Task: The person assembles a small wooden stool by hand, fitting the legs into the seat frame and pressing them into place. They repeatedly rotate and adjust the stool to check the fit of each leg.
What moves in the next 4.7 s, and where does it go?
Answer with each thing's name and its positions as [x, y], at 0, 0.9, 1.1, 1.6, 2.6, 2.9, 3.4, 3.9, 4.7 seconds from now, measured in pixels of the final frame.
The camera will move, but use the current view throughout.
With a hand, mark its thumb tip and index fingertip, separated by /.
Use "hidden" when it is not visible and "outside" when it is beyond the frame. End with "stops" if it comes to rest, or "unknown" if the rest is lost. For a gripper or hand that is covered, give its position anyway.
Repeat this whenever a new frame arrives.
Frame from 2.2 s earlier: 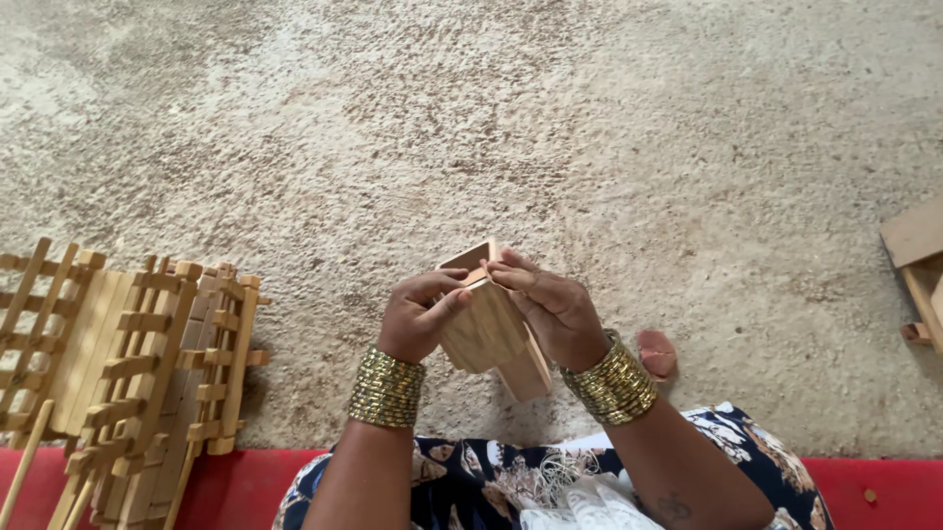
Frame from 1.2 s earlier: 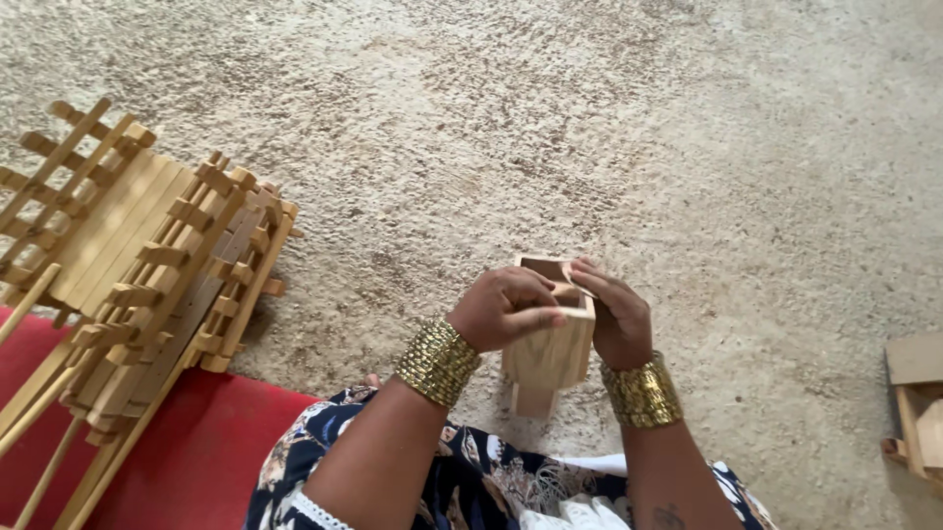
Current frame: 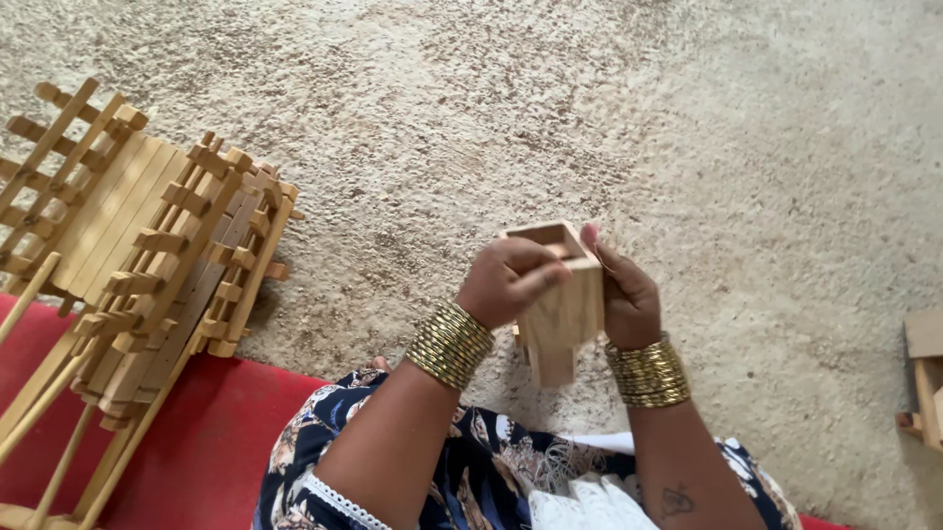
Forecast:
small wooden toy body with open box frame: [557, 300] [557, 285] [549, 279] [574, 277] [546, 271] [513, 269] stops
small piece of sandpaper: hidden hidden hidden hidden hidden [589, 265] [595, 278] [601, 278] [560, 270]
left hand: [560, 271]/[559, 273] [562, 319]/[572, 252] [568, 301]/[567, 236] [606, 330]/[604, 257] [589, 294]/[577, 261] [512, 234]/[497, 230] [512, 236]/[480, 219] [526, 243]/[490, 225] [534, 246]/[482, 218]
right hand: [590, 274]/[590, 239] [543, 289]/[549, 260] [542, 303]/[539, 269] [609, 266]/[571, 245] [528, 280]/[530, 261] [590, 279]/[578, 272] [604, 290]/[588, 277] [613, 289]/[597, 278] [566, 288]/[557, 281]

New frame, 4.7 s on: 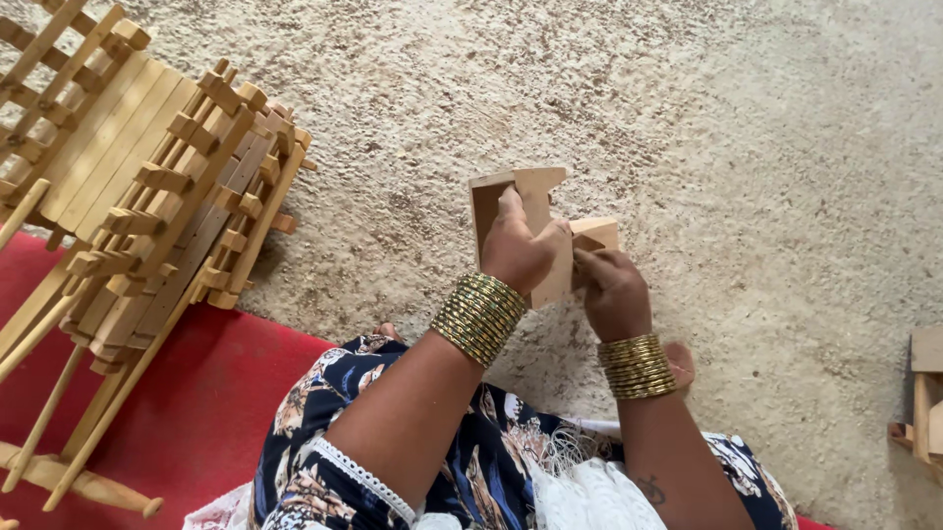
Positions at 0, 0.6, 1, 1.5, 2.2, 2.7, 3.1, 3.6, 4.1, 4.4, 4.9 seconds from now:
small wooden toy body with open box frame: [539, 238] [548, 241] [556, 247] [560, 250] [568, 252] [581, 265] [581, 252] [571, 250] [549, 243] stops
small piece of sandpaper: [584, 247] [596, 266] [625, 259] [637, 258] hidden hidden [612, 274] [582, 278] [585, 286] [582, 280] [591, 270]
left hand: [565, 220]/[510, 184] [561, 226]/[534, 201] [569, 221]/[545, 197] [562, 213]/[550, 204] [574, 230]/[558, 220] [592, 256]/[581, 230] [584, 257]/[580, 243] [551, 223]/[534, 208] [534, 202]/[507, 205] [544, 208]/[519, 203] [542, 205]/[516, 202]
right hand: [587, 267]/[579, 259] [600, 277]/[595, 264] [626, 261]/[623, 252] [637, 258]/[633, 251] [601, 267]/[593, 258] [598, 282]/[583, 266] [603, 272]/[596, 269] [584, 284]/[581, 282] [581, 285]/[585, 293] [584, 285]/[583, 285] [594, 274]/[593, 270]

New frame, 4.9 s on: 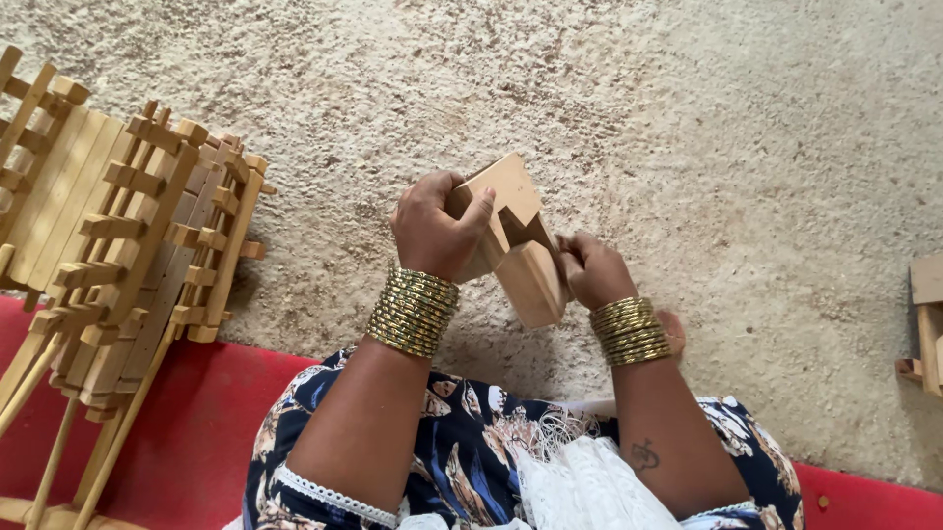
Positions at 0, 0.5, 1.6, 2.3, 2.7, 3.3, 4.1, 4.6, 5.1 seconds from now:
small wooden toy body with open box frame: [510, 236] [522, 244] [487, 220] [480, 217] [483, 220] [498, 223] [529, 213] [547, 216] [562, 221]
small piece of sandpaper: [563, 250] hidden [538, 257] [541, 232] [540, 231] [571, 199] [606, 209] [627, 188] [529, 211]
left hand: [490, 194]/[466, 195] [488, 201]/[473, 208] [422, 205]/[424, 149] [414, 198]/[406, 146] [416, 199]/[411, 146] [433, 194]/[425, 142] [511, 198]/[454, 131] [536, 236]/[499, 138] [550, 253]/[522, 149]
right hand: [566, 254]/[565, 249] [537, 283]/[535, 278] [540, 252]/[538, 247] [545, 236]/[537, 232] [543, 237]/[535, 237] [569, 224]/[564, 211] [584, 214]/[583, 197] [635, 205]/[622, 189] [552, 224]/[536, 210]

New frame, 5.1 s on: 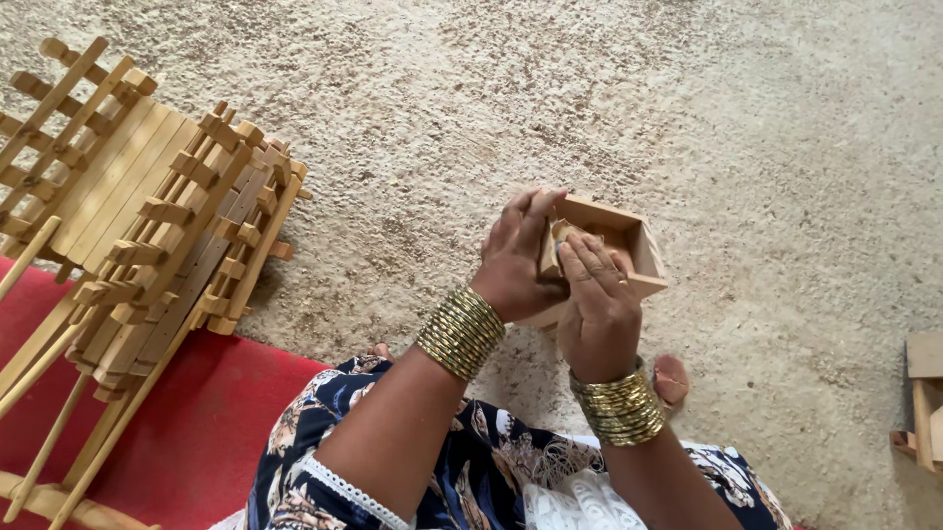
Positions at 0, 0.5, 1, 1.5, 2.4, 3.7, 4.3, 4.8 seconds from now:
small wooden toy body with open box frame: [589, 259] [573, 252] [579, 249] [584, 255] [576, 247] [585, 247] [564, 230] [557, 222]
small piece of sandpaper: [561, 246] [590, 226] [660, 220] [644, 212] [639, 234] hidden [554, 261] [554, 255]
left hand: [573, 288]/[560, 188] [567, 285]/[538, 189] [573, 292]/[553, 202] [560, 297]/[555, 207] [565, 286]/[539, 195] [572, 267]/[560, 216] [544, 240]/[520, 209] [545, 234]/[512, 203]
right hand: [583, 261]/[568, 246] [603, 250]/[593, 232] [626, 241]/[636, 219] [650, 248]/[657, 227] [631, 244]/[639, 218] [609, 251]/[620, 229] [564, 268]/[558, 246] [563, 269]/[554, 249]

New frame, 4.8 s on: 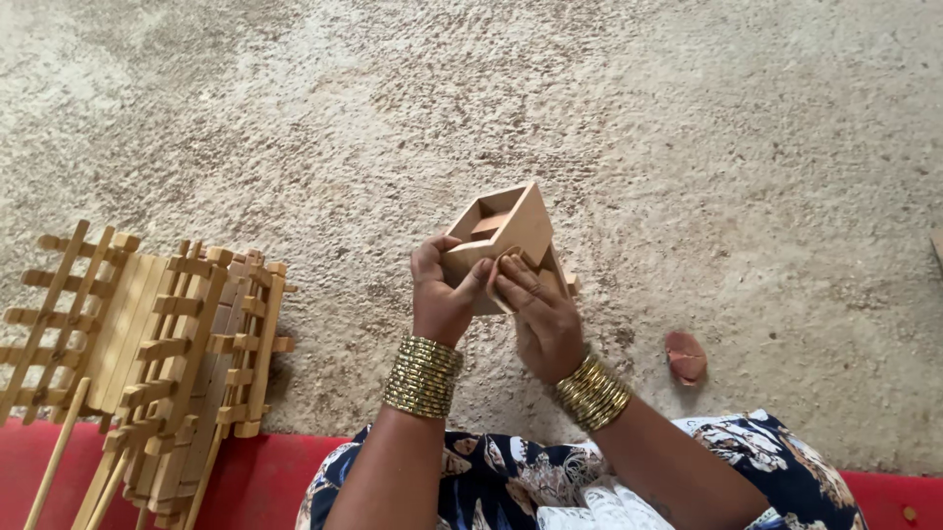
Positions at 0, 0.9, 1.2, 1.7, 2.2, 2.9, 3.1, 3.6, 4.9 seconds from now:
small wooden toy body with open box frame: [504, 247] [488, 262] [481, 266] [479, 271] [478, 270] [498, 277] [490, 276] [476, 273] [483, 280]
small piece of sandpaper: [507, 280] [513, 255] [515, 257] [513, 260] [514, 259] [519, 258] [512, 271] [484, 293] [510, 278]
left hand: [494, 263]/[459, 243] [489, 258]/[487, 244] [491, 257]/[466, 232] [493, 268]/[523, 283] [477, 263]/[516, 266] [459, 265]/[483, 255] [440, 263]/[468, 254] [410, 259]/[444, 247] [431, 258]/[458, 243]
right hand: [520, 290]/[506, 274] [523, 280]/[510, 267] [523, 279]/[509, 266] [528, 283]/[513, 266] [522, 283]/[509, 267] [514, 287]/[502, 273] [499, 281]/[495, 268] [486, 316]/[474, 303] [523, 280]/[509, 273]

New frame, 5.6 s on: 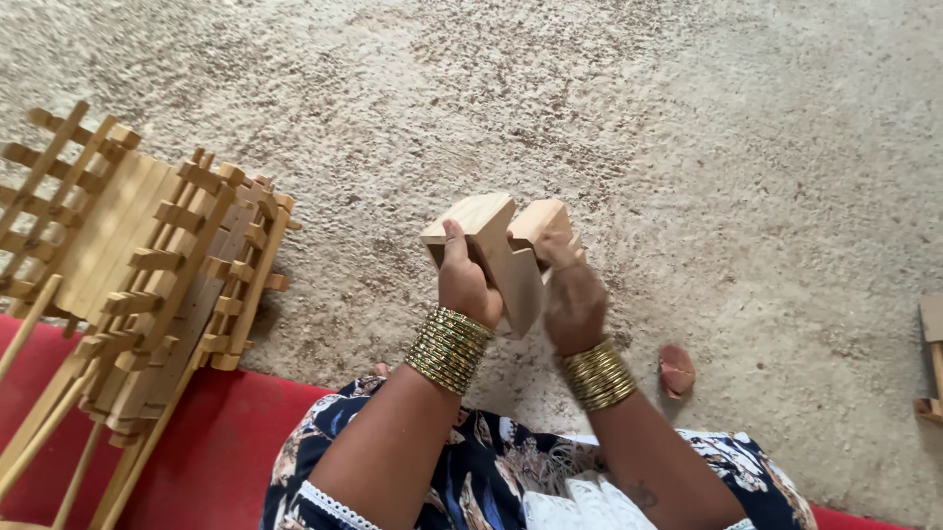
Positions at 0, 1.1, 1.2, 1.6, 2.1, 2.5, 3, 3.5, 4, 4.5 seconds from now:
small wooden toy body with open box frame: [502, 253] [487, 255] [490, 254] [487, 255] [486, 256] [486, 258] [484, 261] stops
small piece of sandpaper: [554, 246] [524, 262] [528, 261] [524, 260] [528, 260] [535, 258] [535, 257] [531, 249] [536, 259] [530, 280]
left hand: [447, 223]/[481, 212] [419, 219]/[454, 214] [418, 218]/[454, 211] [419, 221]/[452, 214] [416, 221]/[451, 215] [415, 220]/[455, 214] [399, 229]/[442, 217] [393, 234]/[433, 220] [399, 230]/[438, 215] [387, 232]/[428, 218]
right hand: [540, 265]/[534, 250] [517, 279]/[509, 271] [524, 275]/[514, 268] [525, 277]/[515, 272] [529, 276]/[512, 268] [541, 274]/[527, 259] [542, 280]/[534, 255] [533, 286]/[527, 264] [536, 265]/[534, 255] [529, 284]/[522, 279]

